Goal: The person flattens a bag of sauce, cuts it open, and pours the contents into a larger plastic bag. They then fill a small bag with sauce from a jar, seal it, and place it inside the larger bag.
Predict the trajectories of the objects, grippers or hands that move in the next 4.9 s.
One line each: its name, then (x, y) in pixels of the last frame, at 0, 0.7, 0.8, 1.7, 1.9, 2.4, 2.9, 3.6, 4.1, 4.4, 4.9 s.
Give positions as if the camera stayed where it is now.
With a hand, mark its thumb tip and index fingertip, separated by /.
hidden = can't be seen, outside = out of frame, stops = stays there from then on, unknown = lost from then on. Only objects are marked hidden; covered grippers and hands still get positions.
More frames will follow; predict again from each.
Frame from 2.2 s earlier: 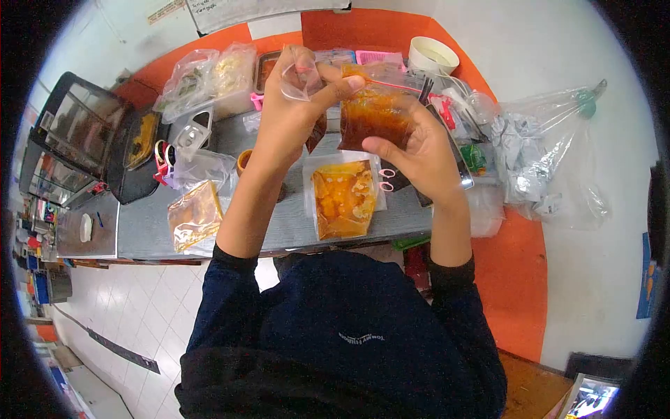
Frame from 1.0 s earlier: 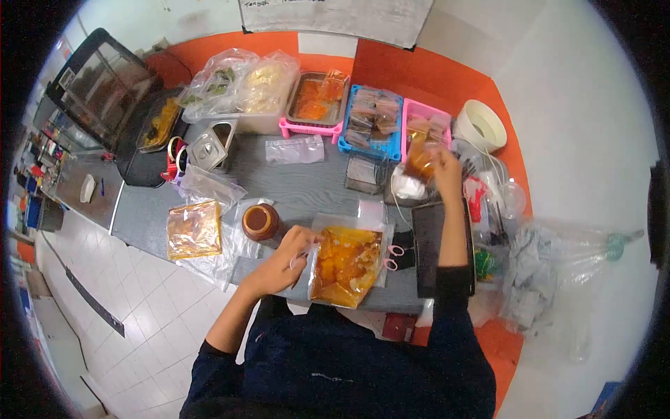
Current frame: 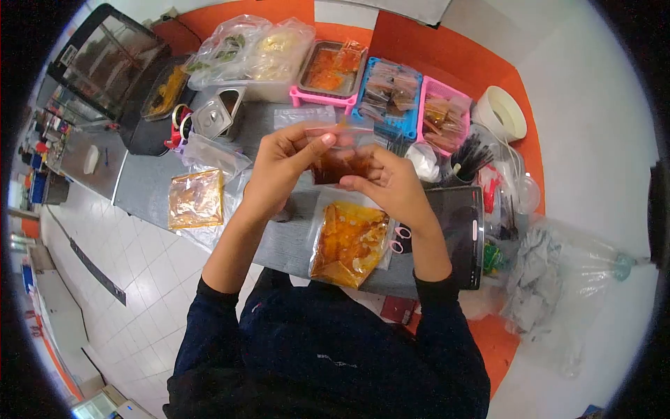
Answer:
small zip bag of sauce: (341, 157) (356, 226) (345, 244) (230, 241) (225, 225) (218, 198) (225, 220) (277, 251) (314, 241) (317, 240) (318, 248)
large pouch of orange sauce: (351, 243) (351, 243) (351, 243) (351, 243) (351, 243) (351, 243) (358, 244) (387, 267) (367, 301) (362, 298) (335, 289)
brown sauce bottle: (281, 209) (281, 209) (281, 209) (281, 209) (261, 200) (270, 198) stops
left hand: (327, 139)/(339, 131) (359, 245)/(371, 210) (350, 270)/(364, 233) (254, 243)/(239, 233) (245, 222)/(230, 217) (231, 202)/(220, 196) (237, 225)/(228, 220) (286, 262)/(278, 247) (323, 250)/(314, 230) (324, 248)/(317, 229) (327, 257)/(323, 235)
right hand: (346, 185)/(344, 158) (388, 220)/(384, 210) (369, 244)/(365, 234) (334, 233)/(366, 207) (259, 227)/(297, 186) (250, 211)/(289, 184) (376, 252)/(383, 258) (417, 308)/(424, 305) (405, 353)/(414, 350) (397, 341)/(404, 339) (351, 264)/(370, 285)

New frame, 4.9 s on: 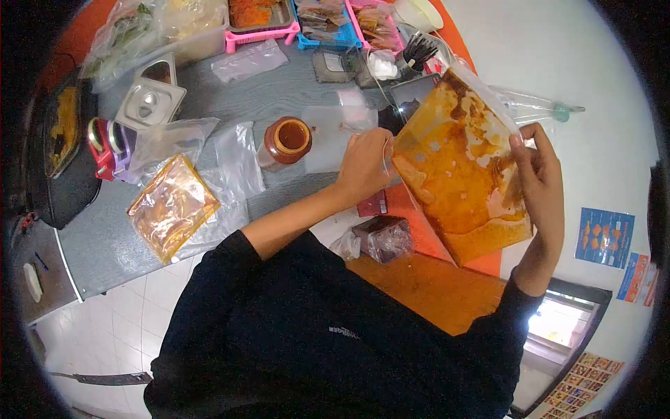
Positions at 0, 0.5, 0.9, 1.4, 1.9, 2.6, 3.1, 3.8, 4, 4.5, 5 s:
small zip bag of sauce: (387, 157) (393, 160) (394, 159) (394, 157) (394, 158) (396, 162) (396, 167) (395, 172) stops
large pouch of orange sauce: (464, 168) (462, 157) (465, 152) (466, 152) (468, 154) (471, 160) (473, 166) (474, 177) (474, 181) (470, 182) (466, 176)
left hand: (397, 161)/(390, 143) (403, 169)/(394, 146) (403, 166)/(394, 144) (405, 165)/(395, 144) (405, 165)/(394, 146) (405, 169)/(397, 150) (407, 172)/(397, 155) (407, 178)/(396, 159) stops
right hand: (514, 136)/(518, 145) (496, 93)/(506, 103) (491, 79)/(504, 91) (491, 83)/(509, 95) (494, 81)/(509, 90) (492, 83)/(512, 91) (490, 87)/(510, 95) (490, 96)/(510, 103) (491, 98)/(510, 104) (485, 93)/(506, 99) (487, 90)/(507, 101)

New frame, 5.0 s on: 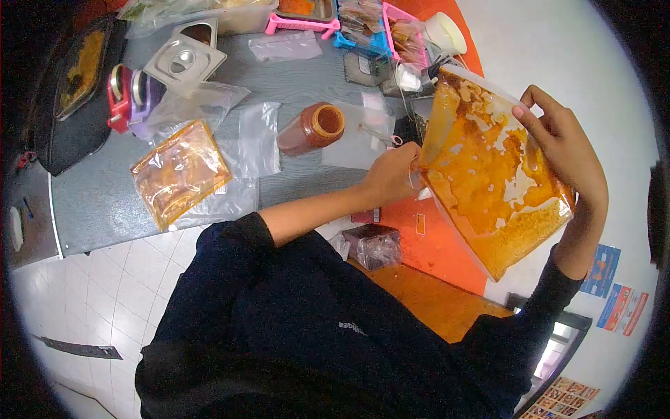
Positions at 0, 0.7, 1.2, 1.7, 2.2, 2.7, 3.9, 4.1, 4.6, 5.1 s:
small zip bag of sauce: (416, 171) (413, 172) (414, 165) (412, 148) (390, 133) (493, 130) (492, 105) (478, 98) (468, 93) (467, 94)
large pouch of orange sauce: (494, 171) (489, 174) (477, 164) (475, 152) (424, 151) (374, 148) stops
left hand: (427, 179)/(419, 160) (425, 179)/(416, 160) (426, 170)/(412, 153) (425, 158)/(418, 140) (404, 143)/(403, 129) (526, 145)/(522, 102) (517, 107)/(513, 99) (496, 96)/(491, 90) (488, 89)/(486, 86) (481, 88)/(482, 84)
right hand: (516, 108)/(528, 119) (512, 112)/(522, 121) (509, 108)/(518, 118) (507, 120)/(507, 124) (463, 150)/(458, 151) (410, 143)/(423, 135) (515, 103)/(513, 98) (504, 98)/(502, 95) (492, 91)/(492, 88) (490, 94)/(490, 92)

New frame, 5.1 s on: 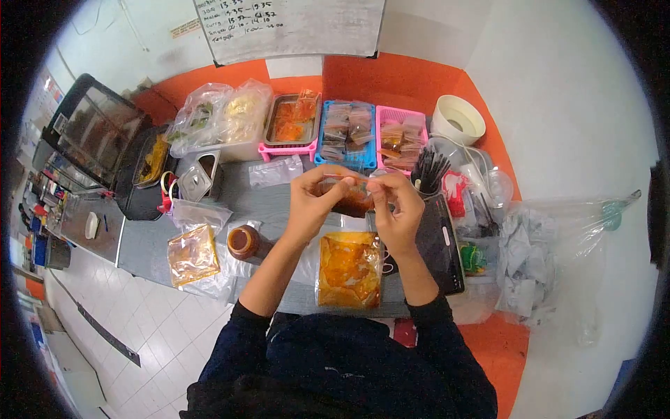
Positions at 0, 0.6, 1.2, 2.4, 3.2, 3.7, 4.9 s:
small zip bag of sauce: (353, 197) (380, 179) (398, 139) (391, 135) (391, 135) (391, 135) hidden
large pouch of orange sauce: (350, 269) (350, 269) (350, 269) (343, 270) (315, 275) stops
emptied sauce-stained pouch: (193, 256) (193, 256) (193, 256) (193, 256) (204, 256) (208, 261) (196, 264)
large clear plastic bag: (200, 216) (200, 216) (200, 216) (200, 216) (200, 216) (200, 216) (212, 243)
narrow clear plastic bag: (241, 246) (241, 246) (241, 246) (241, 246) (241, 246) (222, 249) (220, 260)
left hand: (349, 183)/(352, 178) (335, 159)/(338, 160) (306, 244)/(310, 247) (254, 296)/(255, 298) (184, 258)/(166, 254) (184, 263)/(184, 258) (204, 256)/(204, 238)
right hand: (371, 186)/(374, 183) (398, 164)/(399, 166) (405, 126)/(406, 128) (347, 244)/(350, 227) (238, 290)/(238, 280) (216, 285)/(211, 268) (213, 217)/(218, 195)

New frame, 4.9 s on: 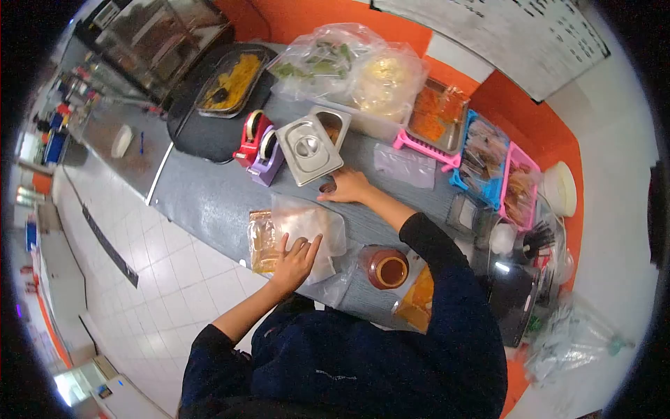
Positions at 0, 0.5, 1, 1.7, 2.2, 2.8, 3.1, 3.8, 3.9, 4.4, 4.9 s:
large pouch of orange sauce: (419, 299) (419, 299) (419, 299) (419, 299) (419, 299) (419, 299) (419, 299) (435, 293) (433, 291) (417, 284) (409, 278)
brown sauce bottle: (384, 266) (384, 266) (379, 265) (381, 266) (382, 266) (383, 264) (383, 258) (392, 225) (388, 221) stops
purple bottle cap: (328, 189) (396, 195) (388, 282) (381, 271) (373, 281) (384, 276) (391, 266) (400, 219) stops
translucent plastic sheet: (412, 274) (412, 274) (412, 274) (412, 274) (412, 274) (412, 274) (412, 274) (412, 274) (412, 274) (433, 256) (432, 251)
left hand: (309, 254)/(318, 234) (335, 267)/(338, 238) (380, 291)/(378, 246) (376, 290)/(375, 250) (376, 288)/(375, 249) (380, 288)/(379, 250) (387, 280)/(382, 245) (406, 251)/(377, 219) (387, 256)/(363, 234) (405, 285)/(397, 277) (403, 277)/(402, 271)
right hand: (322, 199)/(331, 170) (391, 206)/(398, 182) (388, 294)/(398, 262) (371, 284)/(392, 257) (364, 286)/(389, 257) (376, 286)/(395, 256) (374, 268)/(401, 247) (449, 301)/(472, 303) (443, 302)/(466, 301) (441, 296)/(460, 292) (441, 318)/(452, 310)

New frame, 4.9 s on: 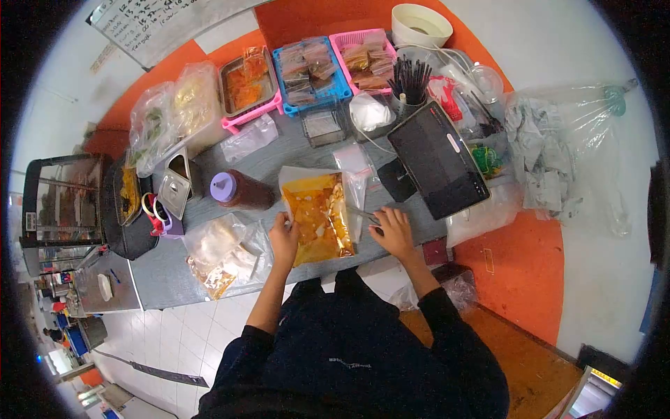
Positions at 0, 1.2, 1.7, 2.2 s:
large pouch of orange sauce: (317, 217) (338, 215) (342, 217) (354, 232)
translucent plastic sheet: (309, 180) (342, 199) (338, 196) (353, 211)
pink-handled scissors: (366, 216) (420, 224) stops
left hand: (294, 222)/(290, 217) (319, 232)/(319, 218) (296, 201)/(288, 191) (305, 200)/(297, 189)
right hand: (374, 228)/(378, 214) (330, 209)/(356, 187) (341, 209)/(349, 188) (361, 220)/(370, 205)

